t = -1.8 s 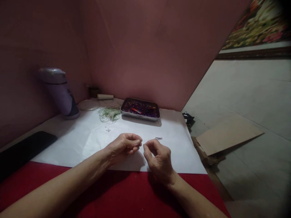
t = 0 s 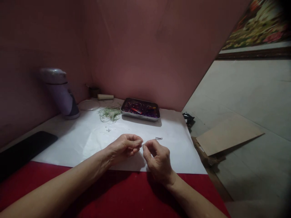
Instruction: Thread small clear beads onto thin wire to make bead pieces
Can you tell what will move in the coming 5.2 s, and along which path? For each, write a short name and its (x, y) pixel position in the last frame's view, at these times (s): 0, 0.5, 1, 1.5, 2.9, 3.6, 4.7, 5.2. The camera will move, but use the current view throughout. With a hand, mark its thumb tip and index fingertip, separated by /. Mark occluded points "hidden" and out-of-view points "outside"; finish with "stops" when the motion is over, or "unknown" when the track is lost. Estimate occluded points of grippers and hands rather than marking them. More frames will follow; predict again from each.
left hand: (144, 141)/(142, 144) (144, 141)/(141, 144) (144, 142)/(141, 144) (144, 141)/(141, 144) (143, 140)/(137, 144) (142, 137)/(137, 142) (138, 134)/(138, 137) (138, 135)/(138, 137)
right hand: (145, 148)/(145, 151) (146, 148)/(146, 151) (146, 148)/(145, 151) (146, 148)/(146, 151) (145, 146)/(143, 149) (144, 144)/(144, 148) (153, 137)/(152, 139) (147, 143)/(144, 138)

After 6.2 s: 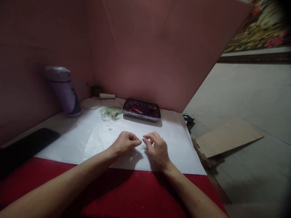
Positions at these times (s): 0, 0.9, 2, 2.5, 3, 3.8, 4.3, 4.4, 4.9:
thin wire with clear beads: (142, 143) (139, 141) (144, 144) (147, 142) (147, 144) (140, 149) (139, 148) (139, 148) (142, 146)
left hand: (143, 142)/(139, 145) (138, 137)/(135, 141) (143, 143)/(141, 145) (143, 142)/(140, 145) (145, 145)/(141, 147) (137, 148)/(138, 150) (136, 145)/(137, 146) (136, 145)/(137, 145) (142, 147)/(140, 150)
right hand: (146, 139)/(144, 139) (148, 150)/(146, 151) (148, 143)/(147, 146) (154, 137)/(155, 142) (156, 136)/(156, 141) (163, 140)/(163, 141) (142, 150)/(141, 150) (142, 150)/(142, 151) (145, 144)/(145, 146)

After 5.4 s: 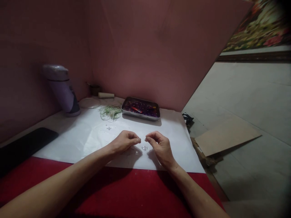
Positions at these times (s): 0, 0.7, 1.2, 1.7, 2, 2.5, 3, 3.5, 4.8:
thin wire with clear beads: (143, 141) (145, 142) (144, 142) (145, 143) (144, 141) (144, 141) (143, 143) (144, 155) (146, 155)
left hand: (143, 139)/(140, 143) (143, 136)/(144, 145) (145, 143)/(142, 146) (147, 146)/(142, 151) (143, 140)/(139, 143) (143, 141)/(143, 143) (143, 137)/(140, 140) (136, 136)/(135, 134) (143, 136)/(142, 140)
right hand: (148, 138)/(147, 140) (148, 138)/(147, 139) (147, 139)/(147, 139) (146, 140)/(146, 140) (148, 139)/(147, 140) (147, 141)/(143, 132) (146, 142)/(146, 145) stops

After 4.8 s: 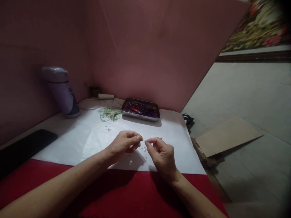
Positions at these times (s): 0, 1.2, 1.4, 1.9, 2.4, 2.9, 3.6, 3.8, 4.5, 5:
left hand: (143, 138)/(142, 142) (143, 143)/(143, 140) (143, 142)/(143, 140) (143, 143)/(143, 141) (143, 144)/(143, 140) (143, 145)/(142, 139) (142, 147)/(144, 139) (143, 144)/(143, 138) (144, 140)/(141, 144) (144, 139)/(142, 144)

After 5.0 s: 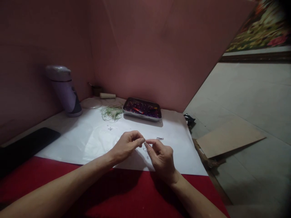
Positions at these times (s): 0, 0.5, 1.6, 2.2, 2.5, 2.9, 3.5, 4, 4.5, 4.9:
thin wire with clear beads: (148, 157) (147, 157) (148, 157) (155, 156) stops
left hand: (145, 139)/(143, 144) (146, 140)/(144, 145) (108, 124)/(108, 124) (122, 125)/(124, 124) (143, 152)/(143, 152) (149, 164)/(149, 166) (145, 149)/(143, 152) (148, 162)/(149, 164) (148, 164)/(148, 168) (149, 156)/(149, 160)
right hand: (147, 145)/(145, 144) (149, 143)/(145, 139) (154, 140)/(154, 144) (162, 137)/(161, 138) (167, 134)/(166, 135) (165, 135)/(164, 135) stops

